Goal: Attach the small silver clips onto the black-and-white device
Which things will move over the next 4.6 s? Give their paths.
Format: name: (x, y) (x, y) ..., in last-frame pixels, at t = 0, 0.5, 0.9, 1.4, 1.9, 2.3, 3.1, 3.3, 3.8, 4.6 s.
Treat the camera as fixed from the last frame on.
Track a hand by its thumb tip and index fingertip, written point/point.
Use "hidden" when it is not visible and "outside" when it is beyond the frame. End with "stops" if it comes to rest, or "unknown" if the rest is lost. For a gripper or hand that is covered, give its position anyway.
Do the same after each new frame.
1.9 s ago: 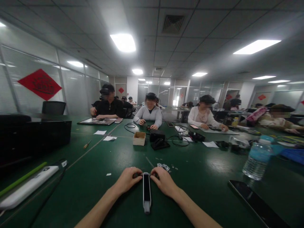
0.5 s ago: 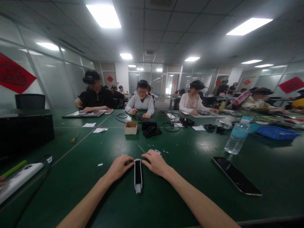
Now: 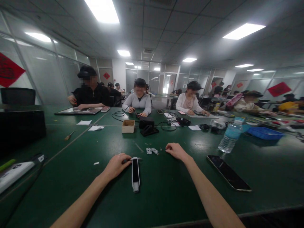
right hand: (167, 151)/(166, 150) (167, 150)/(165, 150) (166, 151)/(166, 152) (144, 157)/(143, 157) (143, 158)/(140, 158) (143, 158)/(140, 159) (141, 160)/(138, 157) (140, 161)/(138, 155) (175, 161)/(171, 156) (161, 151)/(160, 150)

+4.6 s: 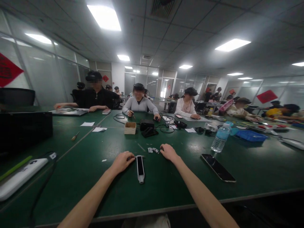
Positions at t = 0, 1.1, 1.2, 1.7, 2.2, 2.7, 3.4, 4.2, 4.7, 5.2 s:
small silver metal clip: (150, 150) (149, 152) (148, 149) (133, 155) (130, 159) (131, 159) (132, 160) hidden hidden hidden
small silver metal clip: (155, 150) (155, 150) (155, 150) (155, 150) (155, 150) (155, 150) (155, 150) (154, 149) (144, 157) (144, 157)
left hand: (135, 158)/(135, 159) (135, 160)/(135, 160) (134, 160)/(135, 159) (134, 150)/(134, 151) (132, 155)/(130, 155) (133, 155)/(132, 155) (133, 155)/(132, 155) (132, 159)/(134, 159) stops
right hand: (161, 150)/(160, 149) (151, 149)/(151, 150) (150, 146)/(149, 147) (135, 152)/(135, 152) (145, 156)/(144, 157) (145, 156)/(142, 158) (144, 157)/(142, 158) (155, 150)/(155, 151) (145, 158)/(143, 157) (143, 159)/(142, 157)

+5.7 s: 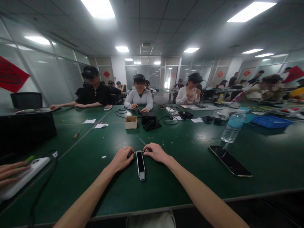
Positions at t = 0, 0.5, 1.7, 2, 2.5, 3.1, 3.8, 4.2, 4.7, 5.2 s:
right hand: (145, 153)/(144, 150) (164, 145)/(162, 144) (160, 138)/(160, 139) (145, 148)/(145, 149) (146, 149)/(145, 150) (146, 149)/(146, 151) (147, 152)/(145, 152) (146, 152)/(144, 152) (148, 150)/(146, 148) (162, 146)/(160, 146)

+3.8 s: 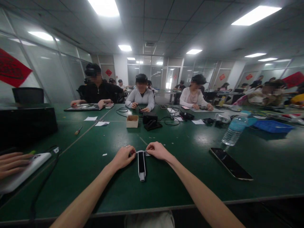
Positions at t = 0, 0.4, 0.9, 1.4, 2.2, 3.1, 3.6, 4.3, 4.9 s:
left hand: (135, 154)/(135, 154) (135, 154)/(135, 154) (135, 153)/(136, 154) (137, 153)/(138, 154) (138, 150)/(140, 149) (136, 151)/(137, 151) (137, 154)/(139, 153) (139, 152)/(139, 150) (138, 153)/(140, 150)
right hand: (148, 152)/(146, 152) (147, 151)/(145, 151) (149, 150)/(147, 148) (162, 146)/(160, 145) (142, 149)/(140, 150) (146, 148)/(147, 148) (150, 154)/(150, 154) (149, 152)/(149, 151) (226, 152)/(231, 150)

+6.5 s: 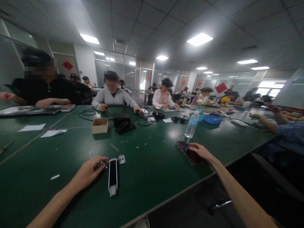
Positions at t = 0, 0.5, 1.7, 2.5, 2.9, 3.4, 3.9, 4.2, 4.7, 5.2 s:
right hand: (189, 147)/(188, 144) (190, 149)/(188, 145) (195, 154)/(189, 145) (188, 150)/(187, 144) (191, 152)/(188, 144) (193, 153)/(188, 144) (185, 145)/(185, 139) (143, 147)/(142, 145) (135, 153)/(135, 153) (122, 160)/(120, 159)

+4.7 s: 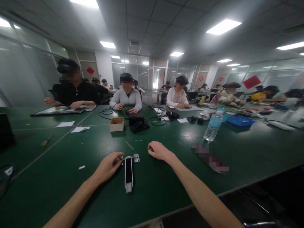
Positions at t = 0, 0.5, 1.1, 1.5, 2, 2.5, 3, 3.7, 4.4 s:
right hand: (149, 151)/(149, 151) (137, 157)/(135, 157) stops

